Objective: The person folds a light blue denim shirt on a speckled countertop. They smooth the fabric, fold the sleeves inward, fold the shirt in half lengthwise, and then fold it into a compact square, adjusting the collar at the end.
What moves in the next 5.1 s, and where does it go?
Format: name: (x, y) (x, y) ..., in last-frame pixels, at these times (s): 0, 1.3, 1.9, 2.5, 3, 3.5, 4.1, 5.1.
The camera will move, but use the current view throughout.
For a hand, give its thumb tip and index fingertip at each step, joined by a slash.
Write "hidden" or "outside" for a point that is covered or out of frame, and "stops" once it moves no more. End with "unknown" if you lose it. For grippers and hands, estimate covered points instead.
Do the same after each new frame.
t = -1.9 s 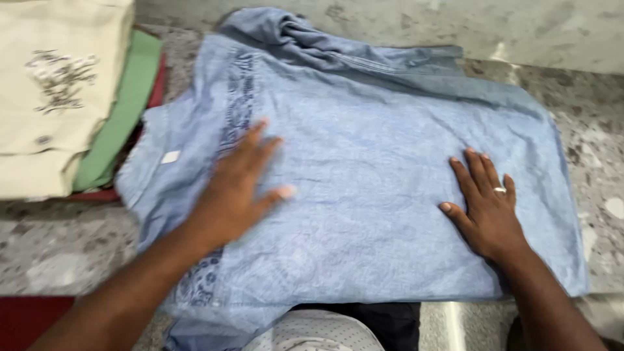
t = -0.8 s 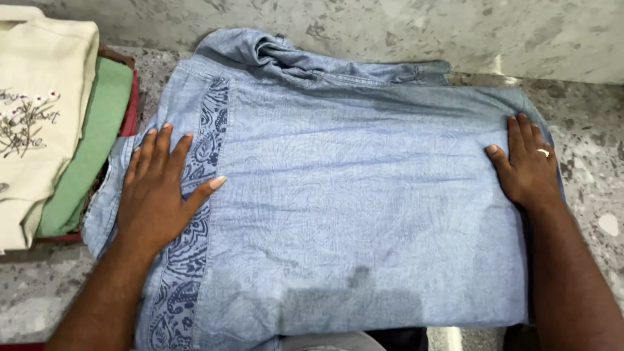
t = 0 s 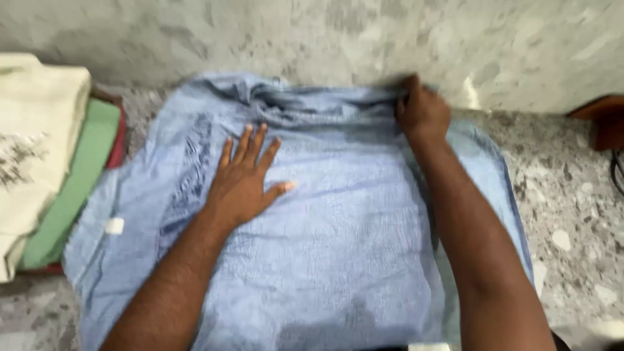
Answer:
light blue denim shirt: (312, 224) (323, 218) (323, 218) (328, 212) (322, 220) (336, 255) (318, 245) (314, 250)
left hand: (292, 188)/(276, 142) (229, 202)/(185, 155) (230, 198)/(184, 154) (219, 185)/(171, 156) (200, 171)/(161, 148) (156, 149)/(128, 145) (180, 156)/(145, 142) (198, 161)/(156, 139)
right hand: (399, 101)/(409, 85) (417, 171)/(418, 141) (430, 156)/(438, 132) (243, 96)/(249, 79) (270, 93)/(273, 84) (247, 212)/(232, 198) (356, 197)/(344, 166) (364, 224)/(355, 201)

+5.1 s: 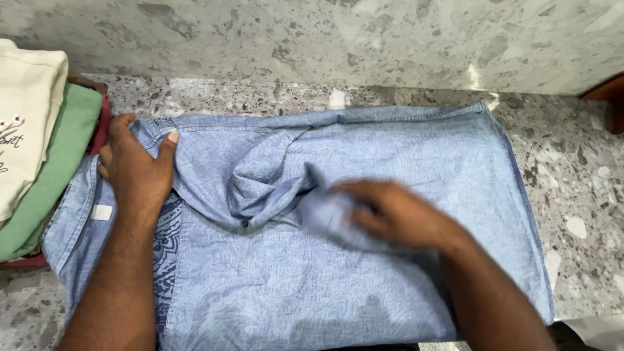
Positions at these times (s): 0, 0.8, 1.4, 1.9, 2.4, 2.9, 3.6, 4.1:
left hand: (177, 140)/(129, 116) (266, 162)/(266, 153) (262, 220)/(271, 208) (175, 129)/(141, 154) (154, 113)/(148, 123) (131, 121)/(121, 120) (128, 123)/(118, 120) (133, 124)/(121, 122)
right hand: (354, 207)/(345, 182) (367, 151)/(368, 139) (438, 137)/(426, 124) (507, 122)/(509, 125) (511, 126)/(508, 120) (545, 107)/(539, 89) (525, 136)/(522, 135) (488, 134)/(496, 128)

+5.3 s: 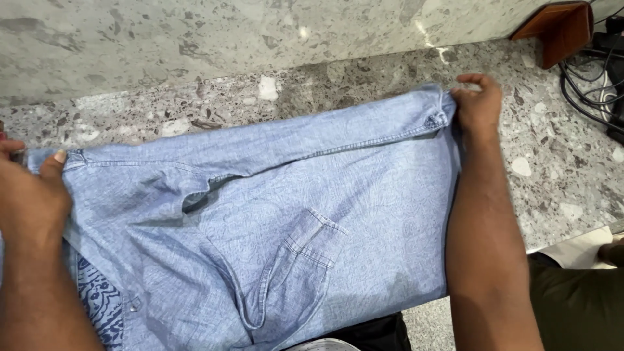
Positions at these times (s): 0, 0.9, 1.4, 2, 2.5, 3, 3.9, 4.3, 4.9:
light blue denim shirt: (253, 234) (249, 235) (251, 237) (252, 240) (256, 239) (265, 237) (277, 210) (254, 223) (256, 220)
left hand: (56, 166)/(25, 160) (223, 177)/(228, 156) (240, 205)/(239, 201) (238, 212)/(237, 192) (166, 166)/(155, 146) (63, 141)/(55, 128) (52, 119)/(33, 107) (184, 150)/(139, 109) (211, 163)/(195, 124)
right hand: (455, 90)/(456, 81) (421, 112)/(428, 81) (437, 108)/(449, 100) (440, 93)/(442, 87) (431, 101)/(436, 96) (436, 98)/(441, 96) (429, 75)/(446, 74) (389, 133)/(384, 108) (422, 119)/(422, 110)

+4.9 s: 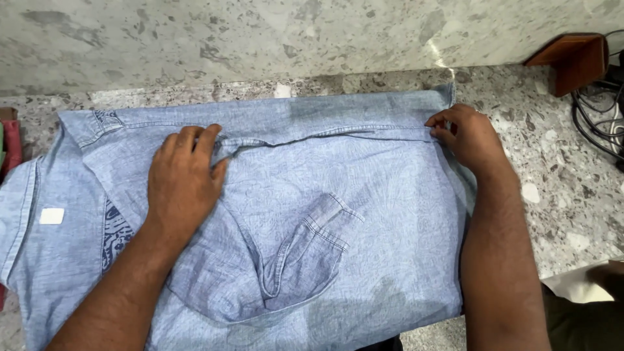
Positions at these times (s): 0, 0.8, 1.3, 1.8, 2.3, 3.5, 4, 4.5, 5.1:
light blue denim shirt: (263, 224) (263, 227) (271, 237) (277, 240) (278, 230) (269, 227) (278, 231) (275, 232) (277, 236)
left hand: (225, 166)/(214, 128) (200, 220)/(215, 194) (180, 237)/(182, 214) (75, 133)/(45, 119) (83, 148)/(71, 120) (248, 206)/(257, 192) (228, 184)/(230, 170) (161, 163)/(173, 152) (165, 171)/(174, 156)
right hand: (431, 137)/(431, 128) (463, 131)/(460, 136) (435, 182)/(449, 164) (383, 138)/(390, 107) (411, 121)/(430, 99) (460, 132)/(474, 120) (402, 130)/(404, 108) (352, 302)/(312, 268) (449, 155)/(429, 125)

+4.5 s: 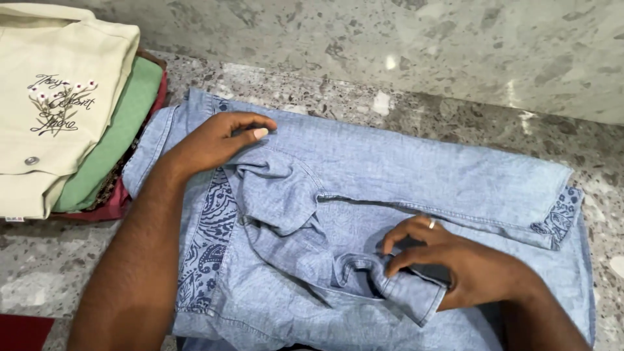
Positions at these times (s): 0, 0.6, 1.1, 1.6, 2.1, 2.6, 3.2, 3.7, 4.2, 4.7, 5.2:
light blue denim shirt: (356, 229) (350, 233) (352, 234) (358, 232) (355, 230) (348, 236) (338, 236) (335, 231) (330, 228) (335, 224) (341, 223)
left hand: (267, 136)/(275, 127) (270, 144)/(276, 131) (269, 146)/(276, 134) (279, 133)/(285, 128) (266, 139)/(259, 142) (258, 130)/(247, 132) (257, 128)/(246, 127) (258, 125)/(247, 122) (256, 114)/(250, 106) (262, 107)/(254, 104) (362, 200)/(372, 149)
right hand: (420, 321)/(387, 274) (552, 203)/(539, 167) (393, 270)/(392, 237) (440, 178)/(436, 176) (453, 189)/(458, 142) (451, 238)/(452, 215) (503, 210)/(495, 208) (568, 169)/(566, 177) (563, 178)/(567, 187) (563, 171)/(579, 177) (385, 182)/(396, 145)

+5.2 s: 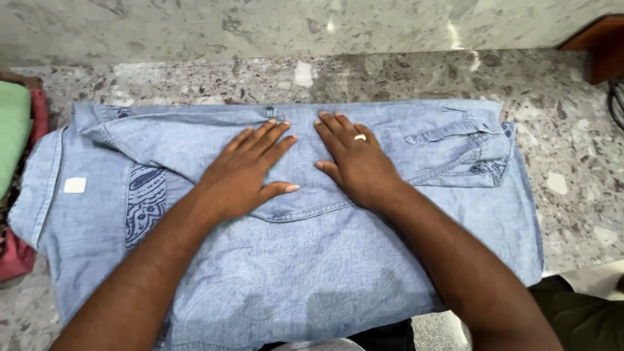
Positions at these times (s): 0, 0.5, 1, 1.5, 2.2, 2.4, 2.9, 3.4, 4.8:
light blue denim shirt: (288, 216) (301, 221) (301, 221) (309, 211) (296, 202) (312, 201) (295, 203) (278, 180) (287, 171)
left hand: (295, 190)/(293, 135) (238, 162)/(193, 114) (223, 269)/(211, 226) outside (85, 125)/(45, 91) (143, 224)/(111, 194) (154, 263)/(126, 219) (97, 145)/(77, 112) (57, 277)/(33, 265)
right hand: (318, 166)/(319, 124) (385, 146)/(416, 102) (353, 208)/(354, 168) outside (258, 192)/(251, 153) (370, 274)/(368, 235) (434, 260)/(424, 243) (489, 191)/(487, 173) (353, 247)/(336, 224)

